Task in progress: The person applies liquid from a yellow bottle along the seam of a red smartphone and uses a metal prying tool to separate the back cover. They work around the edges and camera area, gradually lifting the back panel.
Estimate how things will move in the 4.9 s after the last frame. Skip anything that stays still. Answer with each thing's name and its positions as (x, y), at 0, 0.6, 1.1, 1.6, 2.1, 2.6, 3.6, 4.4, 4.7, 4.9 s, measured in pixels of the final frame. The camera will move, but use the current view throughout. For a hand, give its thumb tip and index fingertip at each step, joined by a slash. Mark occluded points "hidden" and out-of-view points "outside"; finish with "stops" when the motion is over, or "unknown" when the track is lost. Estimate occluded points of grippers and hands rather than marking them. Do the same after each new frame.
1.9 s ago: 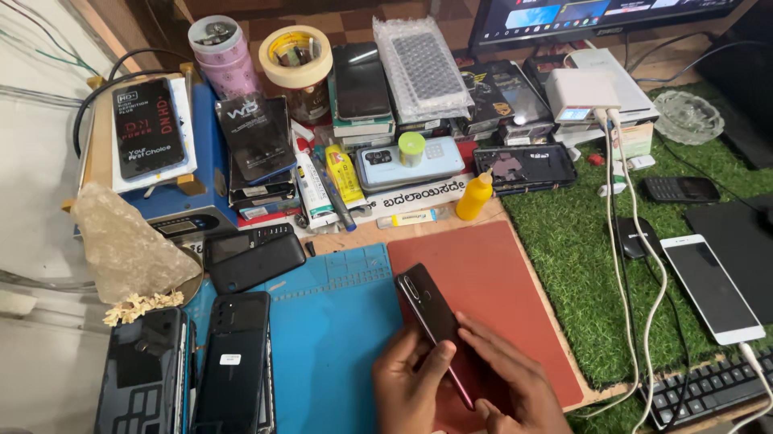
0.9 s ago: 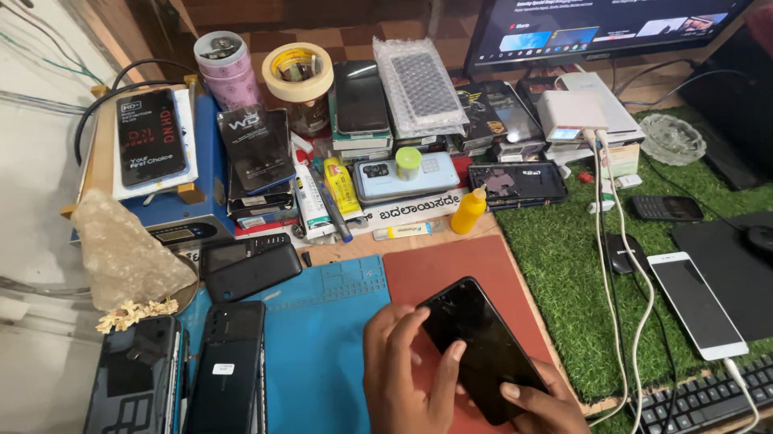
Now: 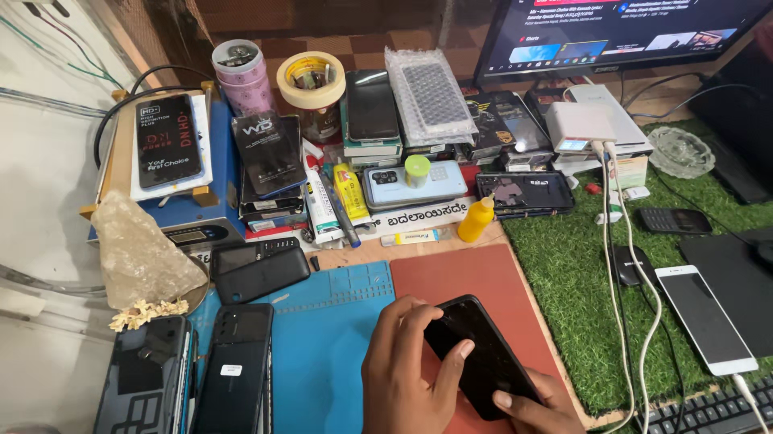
red and black smartphone: (483, 357) (477, 358) (477, 360) (482, 353) (481, 331) (483, 334) (460, 310) stops
thin metal prying tool: hidden hidden hidden hidden hidden hidden hidden hidden (299, 66) (296, 49)
left hand: (466, 343)/(436, 314) (482, 358)/(425, 312) (483, 360)/(424, 315) (482, 356)/(423, 295) (477, 319)/(451, 274) (469, 319)/(456, 288) (467, 322)/(451, 289) (454, 293)/(442, 293) stops
right hand: (499, 394)/(483, 367) (491, 396)/(480, 365) (489, 395)/(481, 362) (490, 385)/(489, 347) (465, 374)/(471, 338) (461, 390)/(467, 350) (418, 158)/(422, 148) (322, 78)/(305, 71) (310, 51)/(298, 47) (306, 35)/(301, 23)

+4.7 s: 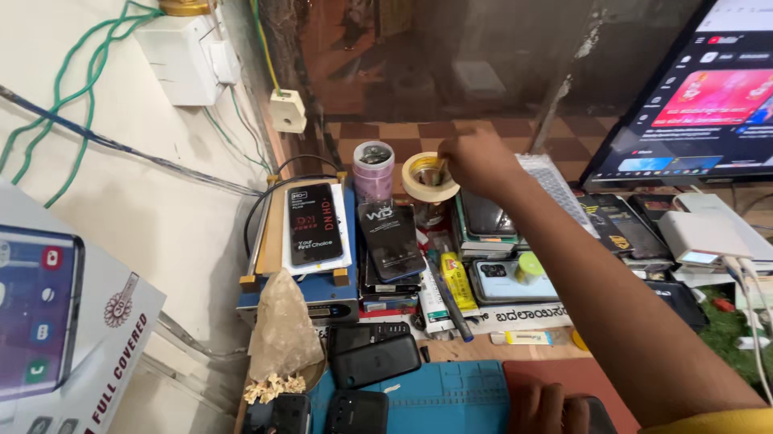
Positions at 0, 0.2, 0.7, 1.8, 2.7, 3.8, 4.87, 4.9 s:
red and black smartphone: (600, 418) (600, 418) (600, 418) (600, 418) (600, 418) outside outside outside
yellow needle-tip bottle: (577, 338) (577, 338) (577, 338) (577, 338) (577, 338) (577, 338) (595, 319) (593, 318)
thin metal prying tool: (441, 170) (452, 161) (496, 165) (555, 373) (735, 393) (739, 431) outside outside
left hand: (577, 412)/(567, 412) (575, 413)/(566, 407) outside/(566, 402) (580, 425)/(574, 398) (593, 431)/(598, 403) outside/(622, 421) (586, 417)/(584, 403) (585, 420)/(587, 406)
right hand: (454, 159)/(442, 155) (462, 150)/(459, 141) (518, 145)/(512, 132) (546, 388)/(540, 366) (731, 390)/(719, 352) outside/(714, 409) (604, 337)/(629, 306) (599, 333)/(620, 305)

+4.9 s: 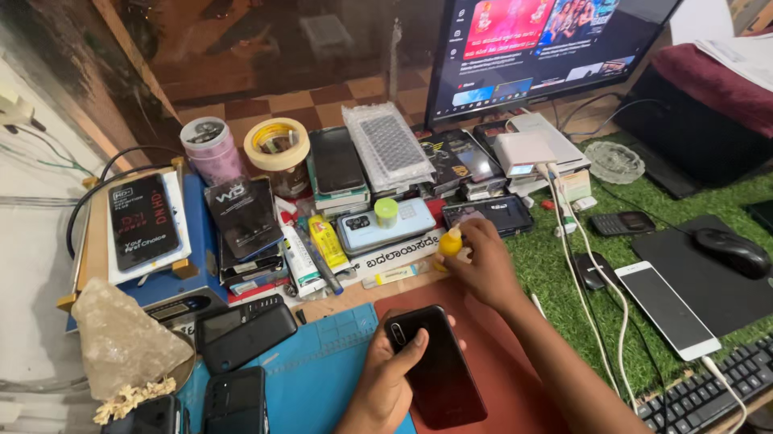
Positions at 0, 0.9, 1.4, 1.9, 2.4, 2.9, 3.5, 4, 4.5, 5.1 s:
red and black smartphone: (436, 366) (437, 370) (449, 369) stops
yellow needle-tip bottle: (449, 246) (560, 374) (588, 384) stops
left hand: (421, 336)/(426, 324) (442, 364)/(445, 335) (451, 373)/(460, 339) stops
right hand: (439, 258)/(453, 229) (543, 391)/(548, 341) (575, 403)/(580, 351) (577, 406)/(579, 351) (580, 408)/(581, 351) (582, 411)/(582, 355) (575, 402)/(577, 352) stops

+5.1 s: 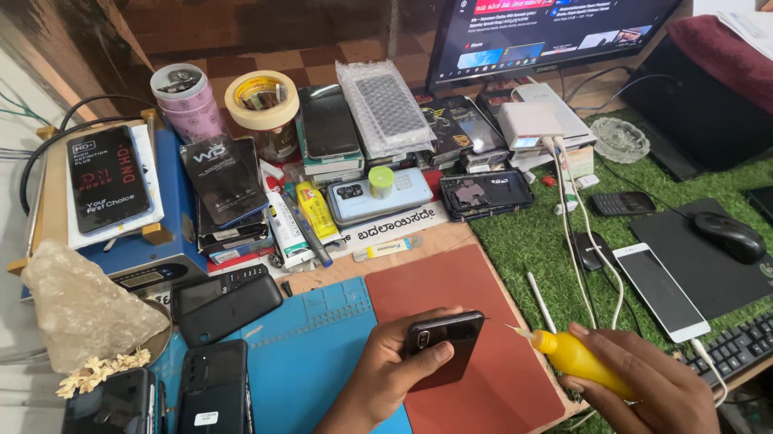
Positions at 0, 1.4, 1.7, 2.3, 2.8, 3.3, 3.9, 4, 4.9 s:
red and black smartphone: (446, 348) (445, 350) (445, 349) (443, 347) (415, 338) stops
yellow needle-tip bottle: (580, 360) (581, 366) (579, 367) (574, 370) (553, 379) (524, 344) stops
left hand: (448, 349)/(457, 317) (448, 349)/(458, 316) (447, 347)/(458, 316) (447, 347)/(455, 315) (394, 299)/(402, 283) (395, 303)/(399, 285) (396, 302)/(402, 289) (397, 302)/(402, 289) (404, 301)/(393, 275)
right hand: (575, 381)/(580, 331) (574, 387)/(581, 340) (570, 388)/(579, 341) (565, 391)/(575, 345) (542, 395)/(550, 345) (520, 368)/(517, 314) (521, 369)/(517, 316) (520, 367)/(515, 314) (507, 363)/(515, 324)

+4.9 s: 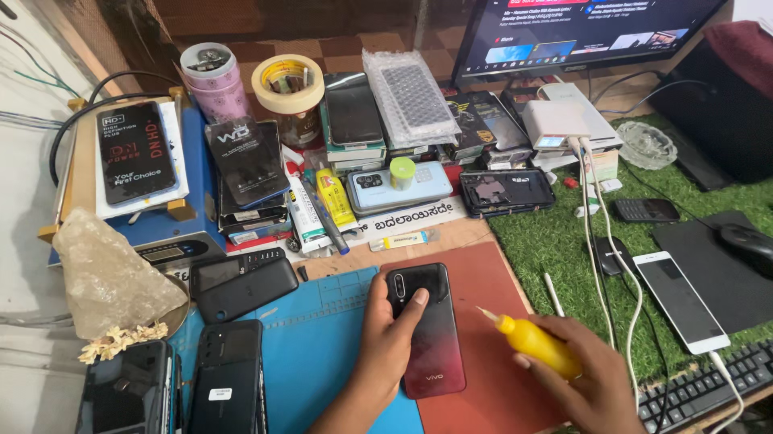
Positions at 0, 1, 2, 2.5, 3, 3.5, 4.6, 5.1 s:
yellow needle-tip bottle: (540, 345) (534, 347) (535, 352) (537, 356) (538, 360) (539, 362) (541, 375) (540, 384)
right hand: (524, 361)/(535, 322) (528, 362)/(536, 326) (533, 368)/(539, 331) (534, 372)/(539, 334) (538, 377)/(540, 336) (539, 380)/(542, 339) (533, 392)/(543, 354) (532, 401)/(541, 364)

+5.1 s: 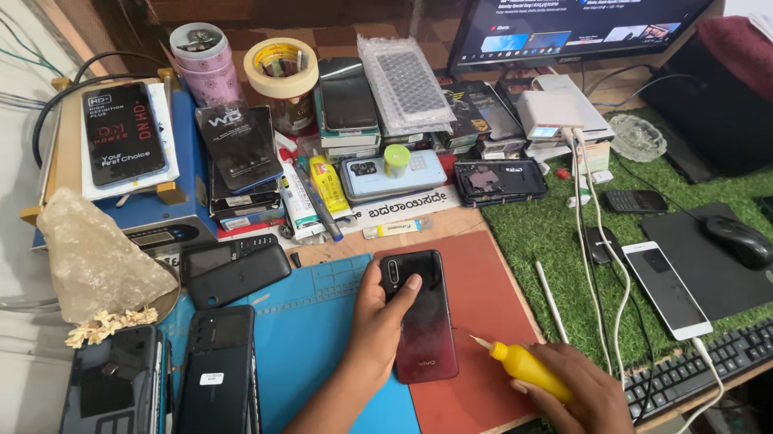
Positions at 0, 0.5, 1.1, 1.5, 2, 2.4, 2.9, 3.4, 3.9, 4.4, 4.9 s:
yellow needle-tip bottle: (531, 370) (533, 379) (532, 376) (534, 383) (536, 391) (537, 391) (537, 398) (537, 405) (539, 408) (539, 413) (561, 343)
right hand: (523, 387)/(532, 351) (525, 394)/(532, 356) (526, 393)/(535, 355) (529, 401)/(536, 360) (528, 409)/(537, 366) (527, 409)/(537, 367) (527, 414)/(537, 372) (525, 418)/(538, 378) (527, 421)/(540, 382) (526, 425)/(540, 386) (561, 362)/(575, 329)

